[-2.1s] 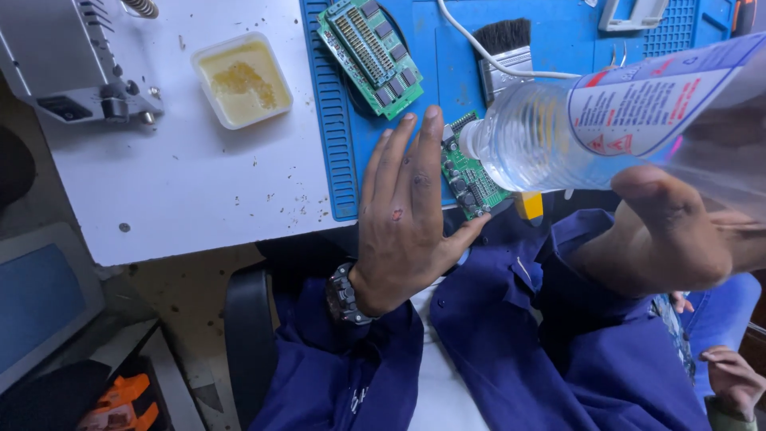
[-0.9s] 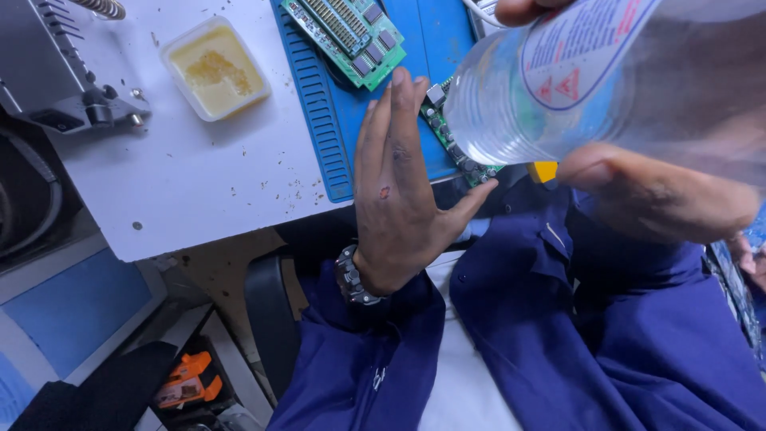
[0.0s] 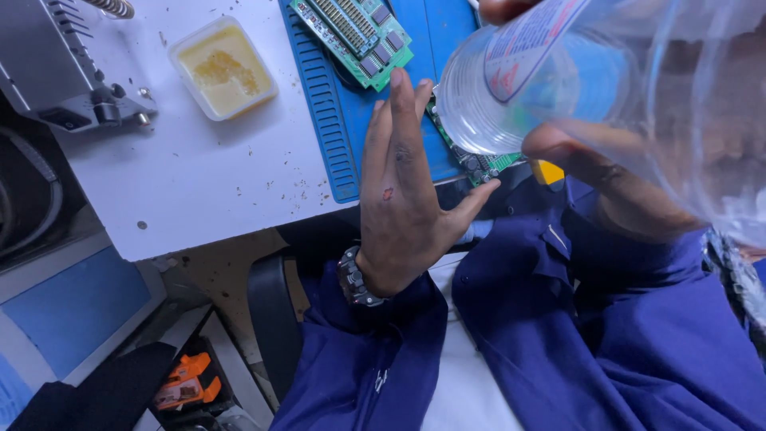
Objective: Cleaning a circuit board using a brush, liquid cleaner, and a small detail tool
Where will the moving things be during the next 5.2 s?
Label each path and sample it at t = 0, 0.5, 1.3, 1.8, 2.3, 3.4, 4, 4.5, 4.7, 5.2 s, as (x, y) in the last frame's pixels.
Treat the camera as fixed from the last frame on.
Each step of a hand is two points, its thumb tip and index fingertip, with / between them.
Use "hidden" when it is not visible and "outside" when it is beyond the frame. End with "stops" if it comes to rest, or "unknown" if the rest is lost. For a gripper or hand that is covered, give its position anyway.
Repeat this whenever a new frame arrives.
clear plastic bottle with label: (616, 78) (630, 68) (623, 58) (618, 73) (635, 97) outside outside outside outside hidden
wide paintbrush with yellow handle: (545, 168) (545, 168) (545, 168) (545, 168) (545, 168) (545, 168) (609, 76) (728, 74) (705, 132) (610, 128)
green circuit board with USB port: (469, 138) (469, 138) (469, 138) (469, 138) (469, 138) (469, 138) (469, 138) (469, 138) (483, 128) (486, 127)
left hand: (508, 179)/(400, 89) (508, 179)/(403, 91) (512, 175)/(410, 92) (513, 175)/(413, 95) (527, 203)/(425, 102) unknown
right hand: (528, 143)/(504, 18) (599, 98)/(674, 16) (593, 79)/(606, 84) (652, 107)/(620, 130) (580, 215)/(599, 18) (648, 174)/(656, 172) (592, 181)/(603, 157) (642, 67)/(696, 23) (685, 136)/(669, 114) (600, 113)/(593, 100)

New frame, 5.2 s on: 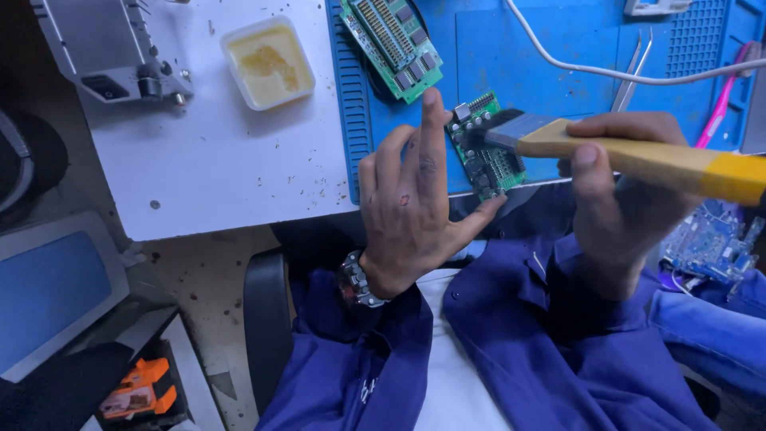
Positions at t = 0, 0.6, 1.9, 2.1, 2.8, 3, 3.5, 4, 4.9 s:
wide paintbrush with yellow handle: (604, 150) (591, 157) (602, 122) (616, 115) (616, 130) (623, 140) (596, 123) (626, 173) (538, 190)
green circuit board with USB port: (485, 147) (482, 147) (488, 144) (491, 145) (485, 145) (486, 146) (488, 142) (485, 148) (465, 109)
left hand: (516, 191)/(431, 107) (505, 194)/(432, 98) (515, 179)/(429, 91) (518, 184)/(433, 94) (518, 185)/(430, 97) (515, 183)/(428, 97) (522, 180)/(429, 94) (508, 192)/(432, 100) (508, 177)/(434, 125)
right hand: (590, 142)/(584, 131) (571, 156)/(564, 141) (579, 117)/(576, 105) (587, 108)/(583, 100) (588, 140)/(583, 112) (615, 141)/(611, 114) (579, 119)/(570, 105) (645, 222)/(633, 172) (520, 188)/(515, 157)

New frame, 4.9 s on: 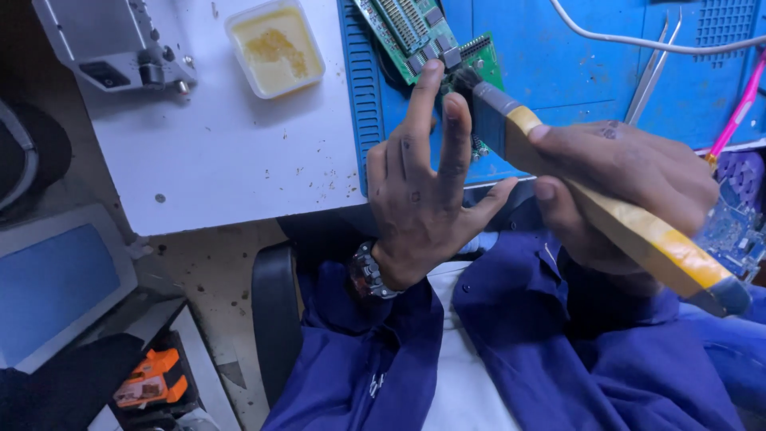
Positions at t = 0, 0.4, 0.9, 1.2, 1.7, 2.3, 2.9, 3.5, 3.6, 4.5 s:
wide paintbrush with yellow handle: (569, 177) (654, 197) (703, 233) (717, 217) (725, 224) (699, 224) (724, 215) (709, 203) (705, 200) (723, 199)
green circuit board with USB port: (481, 93) (478, 105) (567, 113) (608, 133) (590, 137) (583, 132) (590, 143) (591, 155) (583, 152) (590, 155)
left hand: (528, 164)/(456, 110) (517, 143)/(420, 97) (532, 145)/(523, 89) (575, 154)/(595, 126) (539, 173)/(569, 141) (534, 163)/(563, 139) (545, 178)/(561, 144) (552, 177)/(569, 151) (542, 171)/(568, 150) (550, 168)/(574, 153)
right hand: (546, 175)/(540, 143) (682, 210)/(669, 170) (712, 240)/(708, 202) (726, 248)/(727, 200) outside/(753, 225) (704, 236)/(699, 207) outside/(727, 212) (722, 215)/(716, 183) (716, 215)/(712, 186) (745, 220)/(736, 187)

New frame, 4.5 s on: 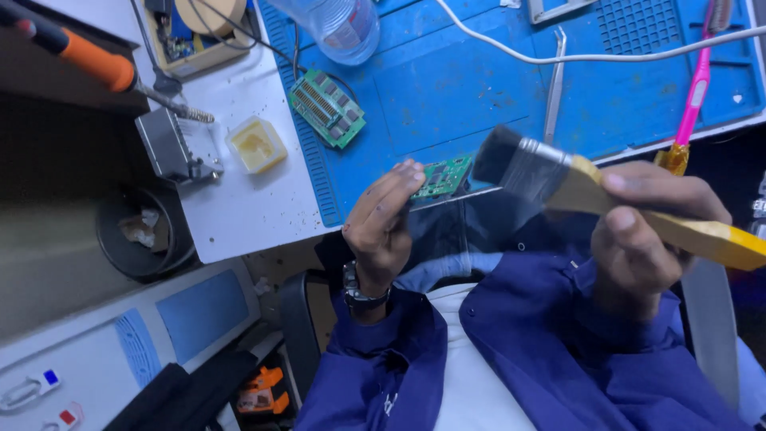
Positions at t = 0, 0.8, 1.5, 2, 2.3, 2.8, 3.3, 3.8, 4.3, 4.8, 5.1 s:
wide paintbrush with yellow handle: (604, 198) (521, 221) (458, 232) (458, 234) (458, 239) (469, 234) (451, 232) (507, 240) (497, 215) (495, 205) (455, 235)
green circuit board with USB port: (439, 180) (410, 165) (404, 151) (385, 148) (377, 152) (385, 154) (404, 154) (405, 164) (406, 157) (409, 154) (408, 149)
left hand: (406, 194)/(422, 180) (402, 189)/(392, 159) (398, 191)/(384, 154) (370, 188)/(363, 152) (365, 189)/(357, 154) (372, 189)/(361, 156) (381, 195)/(374, 163) (385, 193)/(382, 164) (389, 188)/(384, 159) (392, 186)/(390, 157) (400, 186)/(391, 159)
right hand: (621, 215)/(624, 183) (518, 243)/(520, 225) (460, 252)/(457, 234) (457, 248)/(459, 227) (459, 256)/(461, 238) (467, 253)/(463, 241) (455, 244)/(439, 242) (502, 256)/(499, 244) (492, 226)/(495, 216) (493, 212)/(490, 200) (453, 247)/(446, 237)

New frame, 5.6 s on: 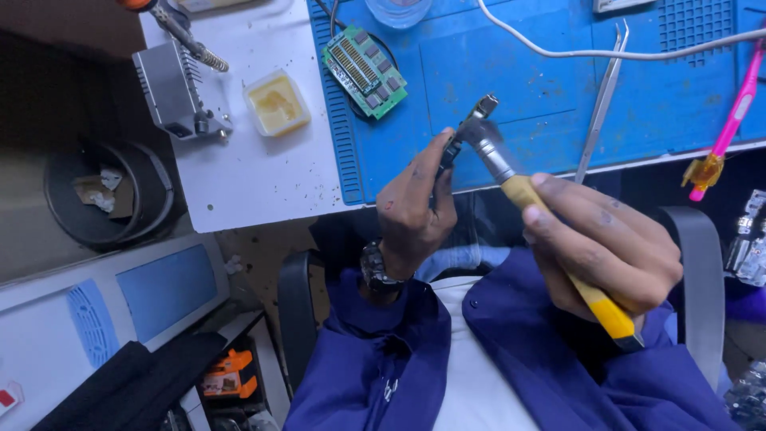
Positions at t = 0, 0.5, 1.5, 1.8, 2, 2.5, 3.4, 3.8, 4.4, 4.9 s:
wide paintbrush with yellow handle: (535, 215) (582, 204) (555, 175) (540, 201) (522, 217) (544, 235) (600, 217) (621, 213) (638, 210) (550, 245)
green circuit board with USB port: (464, 132) (453, 129) (437, 118) (437, 117) (437, 123) (433, 123) (413, 134) (436, 161) (456, 169) (460, 183)
left hand: (452, 169)/(446, 136) (438, 162)/(434, 130) (424, 160)/(412, 127) (422, 160)/(409, 125) (420, 158)/(410, 126) (417, 160)/(400, 123) (411, 168)/(388, 139) (452, 170)/(441, 137) (467, 177)/(454, 155) (460, 199)/(448, 172)
right hand: (529, 224)/(526, 212) (573, 223)/(578, 195) (553, 179)/(559, 162) (530, 207)/(541, 189) (509, 222)/(515, 204) (534, 244)/(535, 224) (595, 226)/(613, 206) (623, 232)/(649, 207) (629, 254)/(637, 205) (604, 277)/(566, 244)

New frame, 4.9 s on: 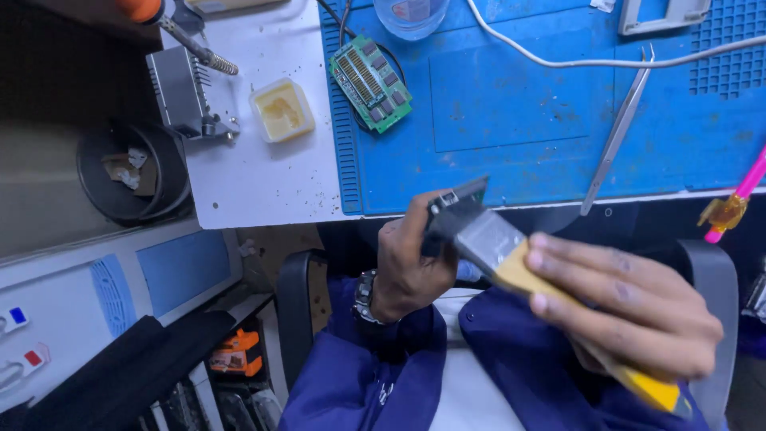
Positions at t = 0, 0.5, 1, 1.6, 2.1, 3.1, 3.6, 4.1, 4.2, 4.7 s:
wide paintbrush with yellow handle: (539, 291) (574, 276) (574, 299) (618, 240) (590, 278) (639, 211) (665, 210) (628, 178) (624, 169) (640, 188)
green circuit board with USB port: (457, 210) (436, 213) (443, 208) (445, 203) (422, 203) (460, 197) (487, 199) (501, 195) (504, 195) (508, 191)
left hand: (456, 226)/(446, 196) (441, 219)/(441, 200) (438, 218)/(439, 197) (427, 215)/(446, 189) (438, 209)/(421, 195) (455, 212)/(457, 161) (450, 204)/(480, 148) (467, 198)/(519, 163) (471, 199)/(523, 164) (474, 194)/(529, 163)
right hand: (591, 331)/(554, 291) (571, 294)/(575, 266) (562, 292)/(573, 278) (609, 273)/(596, 249) (569, 290)/(586, 276) (641, 216)/(667, 203) (713, 211)/(720, 205) (650, 185)/(642, 161) (646, 175)/(646, 157) (654, 209)/(670, 193)

